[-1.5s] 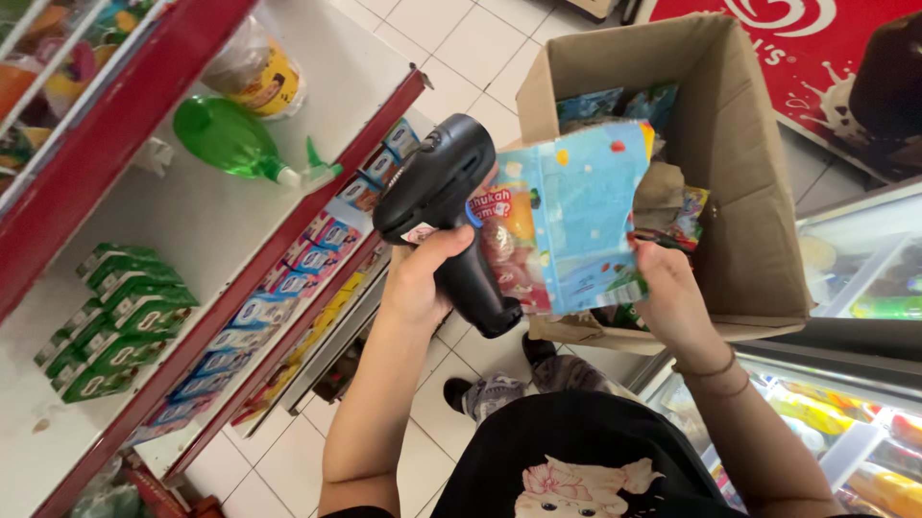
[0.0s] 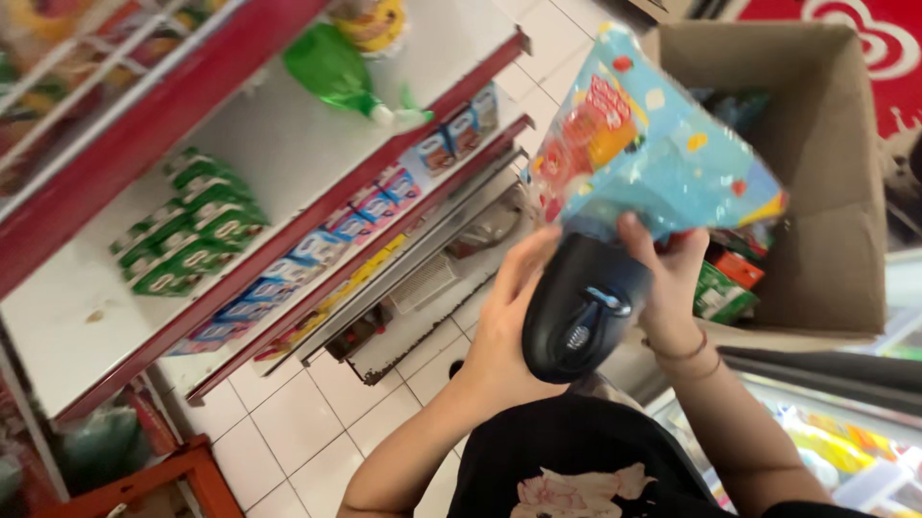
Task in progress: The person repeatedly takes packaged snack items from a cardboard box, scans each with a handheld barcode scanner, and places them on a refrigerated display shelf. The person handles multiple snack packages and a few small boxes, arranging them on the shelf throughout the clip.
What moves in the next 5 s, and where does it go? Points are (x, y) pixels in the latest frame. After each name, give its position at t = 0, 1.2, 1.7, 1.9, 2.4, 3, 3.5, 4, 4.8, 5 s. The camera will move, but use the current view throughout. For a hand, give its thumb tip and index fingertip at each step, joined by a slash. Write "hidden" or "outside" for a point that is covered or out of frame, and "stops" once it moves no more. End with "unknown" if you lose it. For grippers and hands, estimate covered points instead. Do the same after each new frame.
black handheld barcode scanner: (583, 307) (228, 408) (218, 237) (214, 88) outside outside outside outside outside outside
blue Mini Pudding bag: (641, 151) (280, 274) (181, 5) outside outside outside outside outside outside hidden
left hand: (585, 350)/(580, 258) (274, 382)/(307, 258) (247, 312)/(164, 132) (252, 190)/outside outside outside outside outside outside (513, 56)/outside
right hand: (626, 222)/(636, 198) (403, 304)/(382, 207) (402, 109)/(376, 28) outside outside outside outside outside outside (673, 14)/outside

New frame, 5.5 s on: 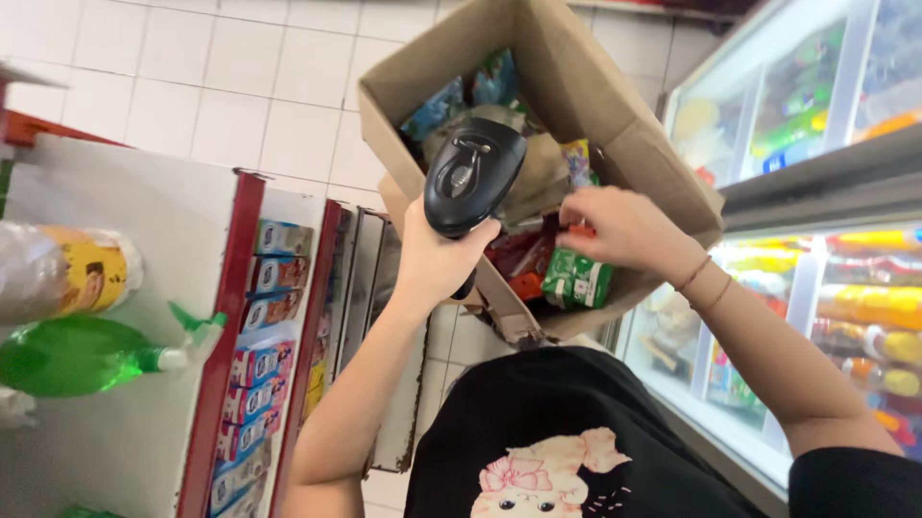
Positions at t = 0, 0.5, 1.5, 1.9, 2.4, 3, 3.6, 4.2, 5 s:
black handheld barcode scanner: (470, 177) (496, 180) (489, 193) (487, 194) (475, 231) (375, 362) outside outside outside
yellow Mini Jelly bag: (579, 163) (579, 163) (579, 163) (599, 149) (528, 182) (293, 454) outside outside outside
checkered cloth: (483, 121) (483, 121) (515, 107) (503, 112) stops
brown cloth: (540, 173) (557, 163) (561, 137) (562, 130) stops
left hand: (492, 224)/(482, 198) (514, 220)/(506, 214) (509, 232)/(499, 228) (508, 234)/(497, 222) (500, 278)/(496, 232) (426, 417)/(401, 357) outside outside outside
right hand: (565, 244)/(573, 226) (566, 211)/(535, 135) (544, 146)/(575, 131) (545, 187)/(553, 184) (606, 191)/(593, 194) (467, 310)/(448, 266) (296, 384)/(281, 344) outside/(219, 496) outside

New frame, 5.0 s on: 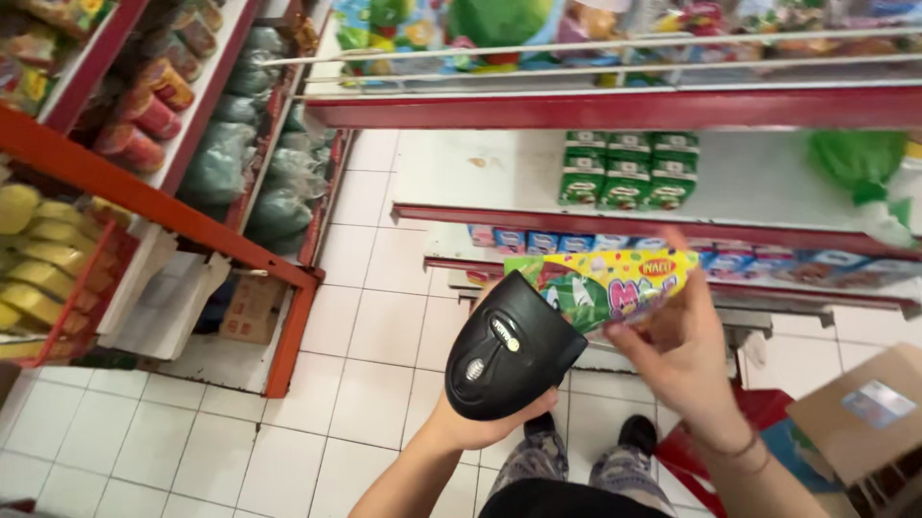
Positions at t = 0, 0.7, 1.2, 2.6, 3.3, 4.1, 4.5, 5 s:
black handheld barcode scanner: (511, 348) (387, 91) (410, 49) (648, 235) outside outside outside outside
yellow Mini Jelly bag: (605, 285) (518, 2) (542, 20) outside stops
left hand: (558, 396)/(530, 305) (434, 167)/(406, 102) (435, 141)/(434, 91) (644, 284)/(658, 225) outside outside outside outside
right hand: (615, 320)/(648, 252) (565, 30)/outside (589, 79)/(595, 8) (774, 230)/(798, 189) outside outside outside outside

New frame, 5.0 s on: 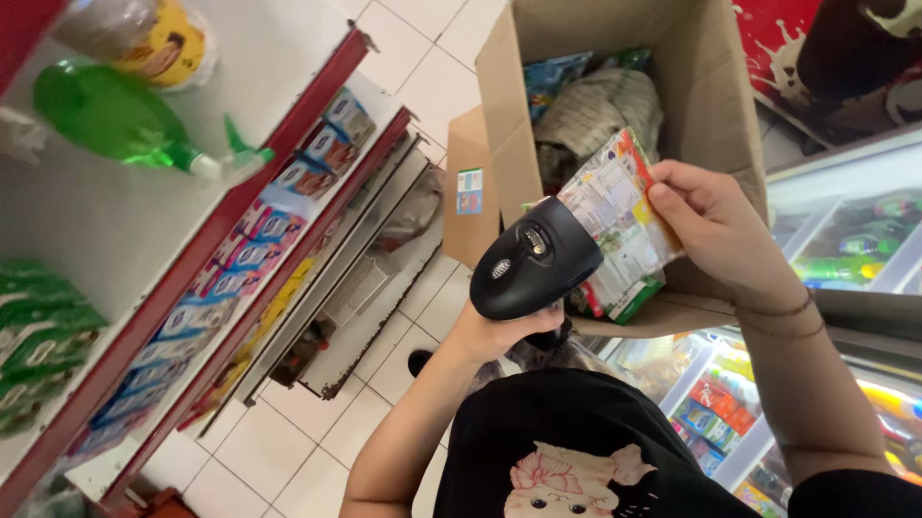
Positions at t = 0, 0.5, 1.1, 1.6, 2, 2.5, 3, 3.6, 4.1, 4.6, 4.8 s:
black handheld barcode scanner: (533, 262) (433, 314) (314, 429) outside outside outside outside outside outside outside outside
red and white Mini Jelly bag: (612, 216) (490, 224) (367, 307) (235, 452) (195, 513) (85, 480) outside outside outside outside outside
left hand: (557, 321)/(556, 265) (483, 357)/(423, 263) (346, 454)/(306, 424) outside/(162, 515) outside/(197, 515) outside outside outside outside outside outside
right hand: (656, 190)/(636, 202) (513, 266)/(519, 213) (396, 321)/(394, 274) (291, 429)/(262, 428) (264, 475)/(236, 483) (206, 438)/(156, 384) outside outside outside outside outside

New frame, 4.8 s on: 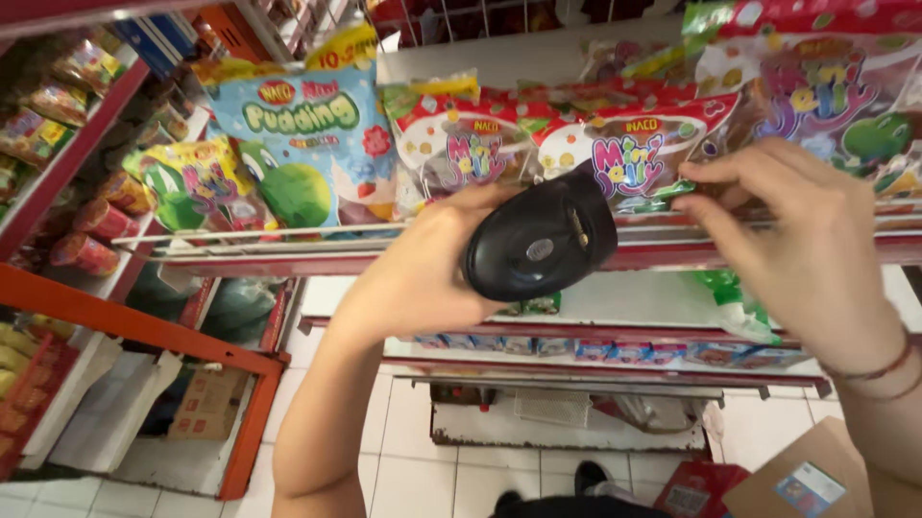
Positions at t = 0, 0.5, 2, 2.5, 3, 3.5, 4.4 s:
black handheld barcode scanner: (540, 235) (523, 247) outside outside outside outside outside
red and white Mini Jelly bag: (634, 154) (596, 132) stops
left hand: (505, 298)/(532, 205) (490, 303)/(527, 192) outside outside outside outside outside
right hand: (679, 207)/(687, 168) (674, 193)/(716, 168) outside outside outside outside outside

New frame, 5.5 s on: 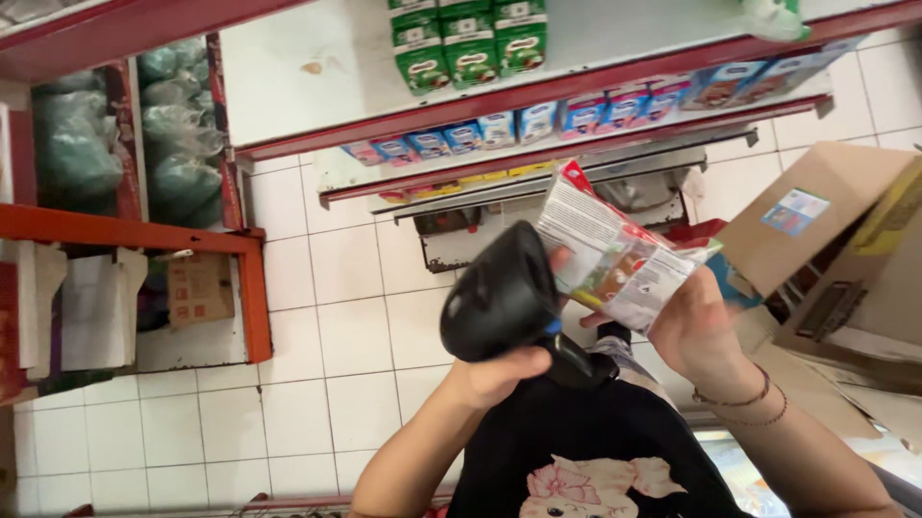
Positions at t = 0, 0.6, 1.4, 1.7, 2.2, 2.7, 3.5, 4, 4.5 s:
black handheld barcode scanner: (504, 295) (485, 305) (552, 322) (544, 317) (502, 318) (589, 205) outside outside outside
red and white Mini Jelly bag: (619, 256) (616, 219) (596, 189) (570, 191) (563, 189) (730, 65) outside outside outside
left hand: (551, 363)/(547, 260) (490, 339)/(479, 290) (548, 350)/(532, 299) (556, 337)/(542, 272) (530, 321)/(538, 250) (638, 168)/(651, 98) outside outside outside
right hand: (726, 297)/(623, 240) (632, 247)/(627, 214) (623, 225)/(608, 199) (581, 243)/(584, 204) (555, 329)/(559, 245) (737, 142)/(812, 41) unknown

